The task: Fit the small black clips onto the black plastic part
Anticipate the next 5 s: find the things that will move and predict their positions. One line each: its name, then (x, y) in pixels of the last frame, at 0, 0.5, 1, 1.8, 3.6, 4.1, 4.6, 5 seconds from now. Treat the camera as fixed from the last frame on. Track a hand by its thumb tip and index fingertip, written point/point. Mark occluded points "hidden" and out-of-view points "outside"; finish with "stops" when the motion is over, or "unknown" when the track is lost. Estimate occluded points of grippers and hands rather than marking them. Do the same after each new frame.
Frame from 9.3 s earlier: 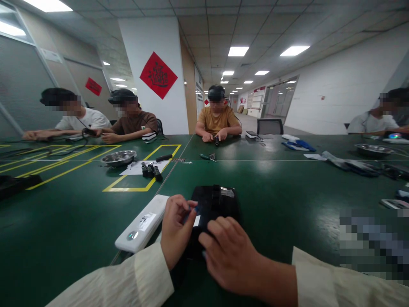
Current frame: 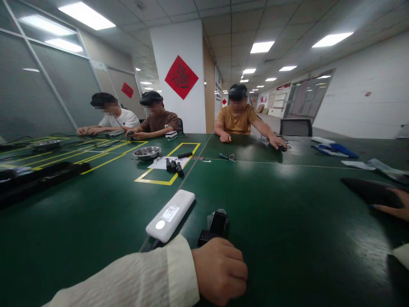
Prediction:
glossy black plastic panel: hidden (374, 187) (292, 199) (280, 227) (262, 242) stops
left hand: (240, 296)/(228, 289) (240, 294)/(229, 290) (240, 295)/(229, 293) (241, 292)/(231, 293) (253, 288)/(236, 290) (253, 284)/(242, 287) (252, 285)/(242, 291) (253, 290)/(244, 293)

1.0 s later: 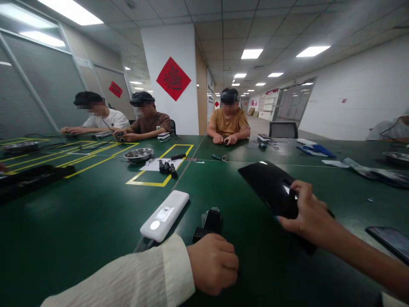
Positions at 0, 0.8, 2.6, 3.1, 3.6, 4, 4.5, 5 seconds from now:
glossy black plastic panel: (278, 194) (268, 221) (252, 235) stops
left hand: (232, 285)/(223, 283) (233, 282)/(224, 283) (244, 276)/(229, 279) (244, 272)/(234, 276) (243, 272)/(234, 279) (244, 276)/(236, 281) (242, 275)/(234, 282) (231, 286)/(224, 288)
right hand: (276, 220)/(282, 193) (250, 238)/(255, 210) unknown

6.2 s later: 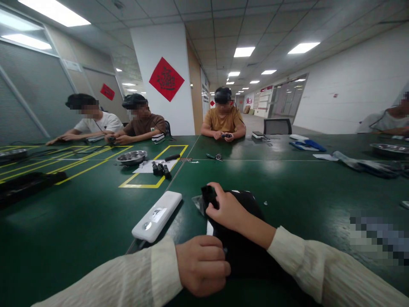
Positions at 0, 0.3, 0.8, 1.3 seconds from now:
small black clip: (207, 200) (226, 189) (244, 198) (246, 202)
right hand: (211, 206)/(209, 187) (233, 189)/(231, 177) (253, 196)/(246, 187) (252, 205)/(255, 205)

